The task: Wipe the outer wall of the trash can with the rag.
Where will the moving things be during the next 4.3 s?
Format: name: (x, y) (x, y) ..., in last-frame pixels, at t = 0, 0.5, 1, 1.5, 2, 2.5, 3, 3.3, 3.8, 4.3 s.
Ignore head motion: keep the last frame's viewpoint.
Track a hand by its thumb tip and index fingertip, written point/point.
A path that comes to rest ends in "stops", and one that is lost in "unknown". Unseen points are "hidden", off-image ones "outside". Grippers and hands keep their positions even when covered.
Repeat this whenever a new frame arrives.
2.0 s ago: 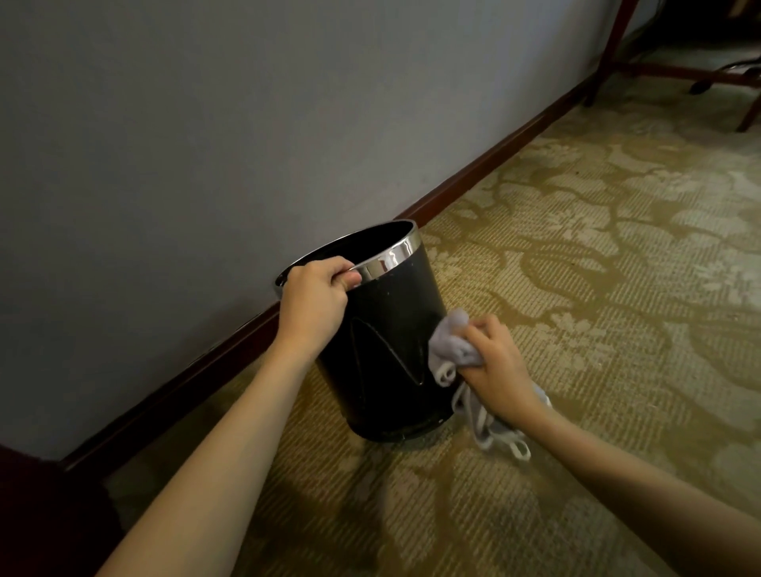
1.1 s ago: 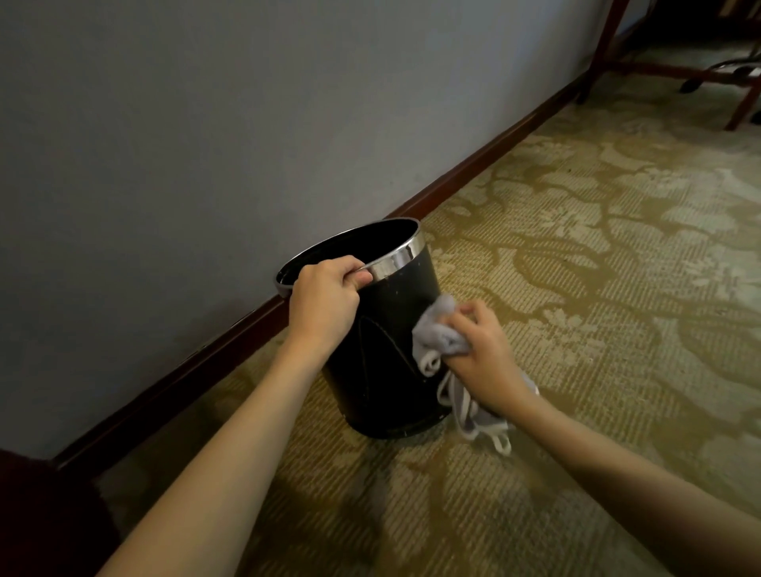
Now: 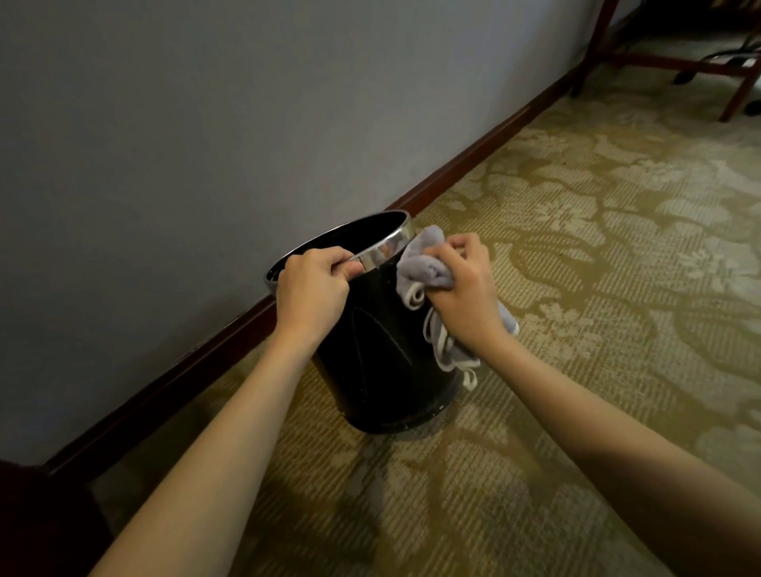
black trash can with chrome rim: (370, 325) (368, 326) (369, 325) (369, 324) (366, 326) (371, 323) (387, 330) (362, 347) (365, 343) (359, 340)
gray rag with white trim: (444, 297) (463, 398) (434, 315) (447, 363) (440, 363) (445, 375) (472, 383) (464, 387) (429, 269) (458, 355)
left hand: (355, 260)/(362, 265) (362, 265)/(365, 266) (360, 265)/(364, 270) (362, 260)/(365, 262) (358, 269)/(362, 270) (319, 279)/(323, 263) (339, 286)/(346, 298) (310, 264)/(317, 282) (318, 263)/(326, 281) (313, 255)/(321, 270)
right hand: (429, 278)/(426, 264) (446, 415)/(431, 394) (416, 317)/(413, 293) (435, 381)/(420, 356) (430, 398)/(398, 366) (425, 403)/(398, 379) (459, 395)/(435, 373) (452, 375)/(440, 357) (430, 255)/(415, 232) (446, 354)/(430, 338)

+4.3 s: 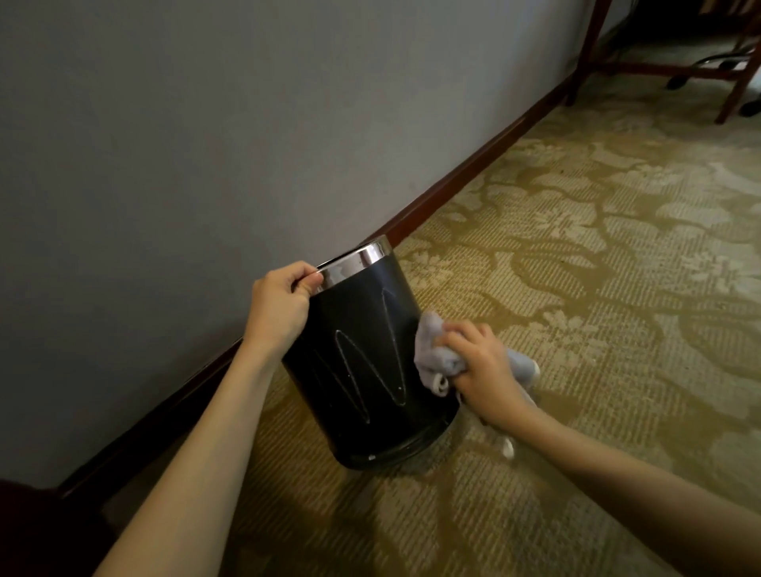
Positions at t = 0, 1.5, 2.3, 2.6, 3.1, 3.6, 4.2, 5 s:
black trash can with chrome rim: (363, 355) (360, 358) (368, 355) (370, 353) (361, 352) (367, 349) (377, 336) (377, 333)
gray rag with white trim: (461, 366) (469, 396) (469, 405) (436, 301) (458, 401) (464, 394) (487, 350) (489, 362)
left hand: (316, 273)/(323, 288) (336, 276)/(344, 291) (347, 271)/(354, 284) (348, 268)/(354, 282) (338, 267)/(343, 277) (301, 293)/(318, 297) (341, 280)/(350, 283) (330, 279)/(344, 279)
right hand: (449, 366)/(433, 350) (450, 407)/(435, 379) (450, 437)/(425, 415) (427, 315)/(406, 286) (430, 446)/(408, 418) (443, 432)/(420, 411) (470, 355)/(459, 338) (476, 365)/(462, 337)

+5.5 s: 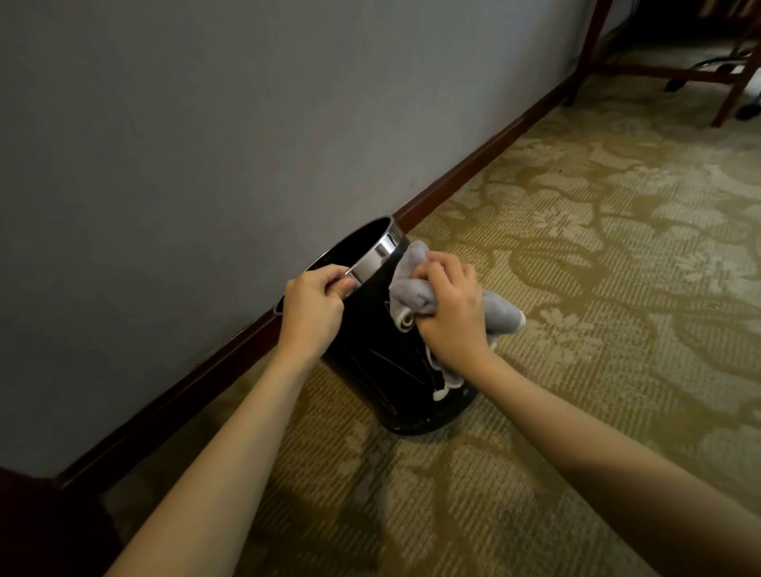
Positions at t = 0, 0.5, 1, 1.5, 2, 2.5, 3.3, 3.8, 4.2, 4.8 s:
black trash can with chrome rim: (382, 328) (383, 328) (390, 329) (398, 328) (397, 327) (386, 324) (386, 321) (394, 316) (400, 314) (380, 350)
gray rag with white trim: (440, 302) (475, 342) (489, 367) (464, 317) (516, 396) (469, 337) (473, 359) (512, 387) (521, 387) (487, 408)
left hand: (349, 278)/(362, 282) (359, 278)/(374, 280) (377, 276)/(382, 278) (402, 279)/(404, 286) (388, 272)/(394, 276) (369, 272)/(375, 277) (379, 265)/(382, 272) (387, 269)/(383, 255) (333, 304)/(349, 307) (333, 284)/(341, 301)
right hand: (424, 304)/(416, 282) (460, 339)/(453, 314) (470, 376)/(470, 353) (445, 316)/(440, 295) (490, 392)/(479, 372) (444, 350)/(437, 330) (446, 366)/(434, 348) (483, 380)/(474, 369) (492, 385)/(485, 367) (478, 385)/(467, 370)

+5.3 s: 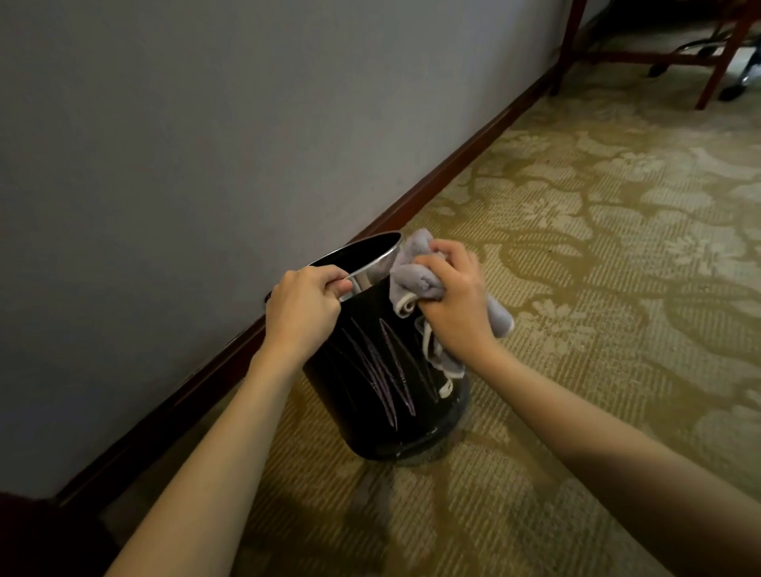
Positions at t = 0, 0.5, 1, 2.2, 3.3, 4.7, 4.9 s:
gray rag with white trim: (438, 297) (471, 353) (479, 395) (454, 317) (448, 356) (457, 324) (473, 323)
left hand: (342, 276)/(353, 280) (331, 276)/(341, 279) (327, 276)/(336, 280) (364, 274)/(372, 283) (351, 273)/(355, 279) (302, 306)/(319, 310) (326, 297)/(341, 304)
right hand: (424, 289)/(415, 272) (455, 335)/(443, 317) (459, 393)/(445, 373) (436, 314)/(425, 297) (423, 377)/(406, 367) (447, 341)/(428, 312) (459, 321)/(449, 299)

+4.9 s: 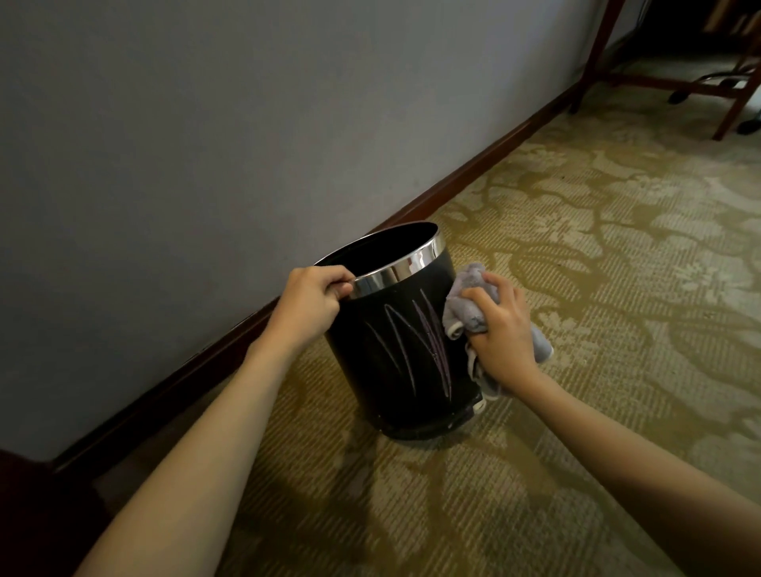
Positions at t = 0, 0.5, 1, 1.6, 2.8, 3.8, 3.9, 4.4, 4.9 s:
black trash can with chrome rim: (397, 332) (412, 325) (395, 318) (396, 315) (395, 312) (412, 313) (409, 312) (397, 310) (395, 311)
gray rag with white trim: (485, 326) (510, 361) (493, 353) (458, 292) (498, 394) (485, 379) (477, 357) (461, 331) (437, 320)
left hand: (344, 286)/(359, 294) (376, 271)/(391, 275) (338, 267)/(353, 270) (346, 270)/(361, 269) (340, 269)/(353, 273) (395, 273)/(400, 263) (391, 271)/(398, 261) (373, 271)/(382, 263) (370, 273)/(378, 269)
right hand: (471, 322)/(463, 300) (496, 330)/(491, 309) (473, 345)/(464, 332) (432, 276)/(422, 260) (464, 377)/(449, 361) (447, 391)/(432, 378) (460, 367)/(437, 361) (431, 351)/(412, 344) (406, 346)/(387, 340)

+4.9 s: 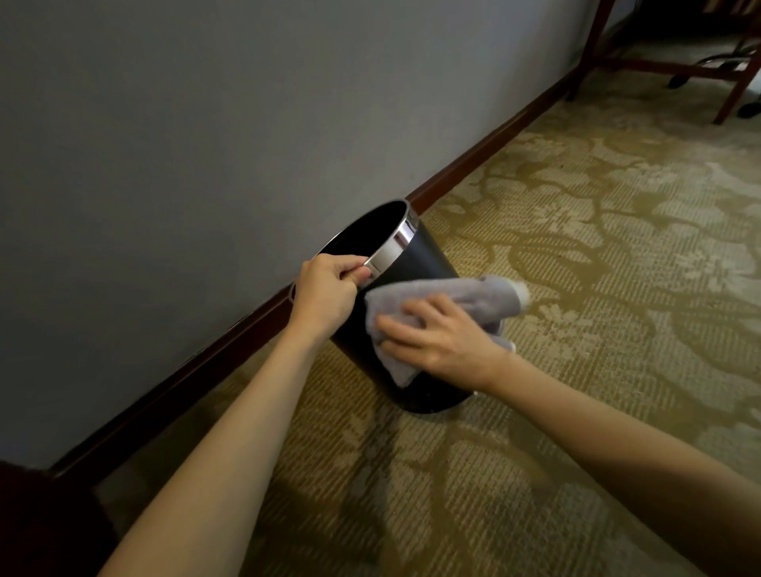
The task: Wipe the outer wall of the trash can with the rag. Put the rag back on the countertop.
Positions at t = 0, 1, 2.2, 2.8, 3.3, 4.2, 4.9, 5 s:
black trash can with chrome rim: (392, 309) (382, 312) (398, 315) (442, 350) (432, 347) (507, 64) hidden hidden
gray rag with white trim: (435, 318) (483, 319) (544, 355) (494, 462) (500, 442) outside hidden hidden
left hand: (365, 270)/(373, 267) (325, 278)/(338, 269) (352, 274)/(365, 266) (413, 351)/(431, 352) (406, 359)/(415, 359) outside unknown
right hand: (404, 345)/(385, 340) (468, 307)/(447, 285) (502, 358)/(486, 350) (499, 416)/(496, 410) (496, 401)/(491, 385) outside unknown

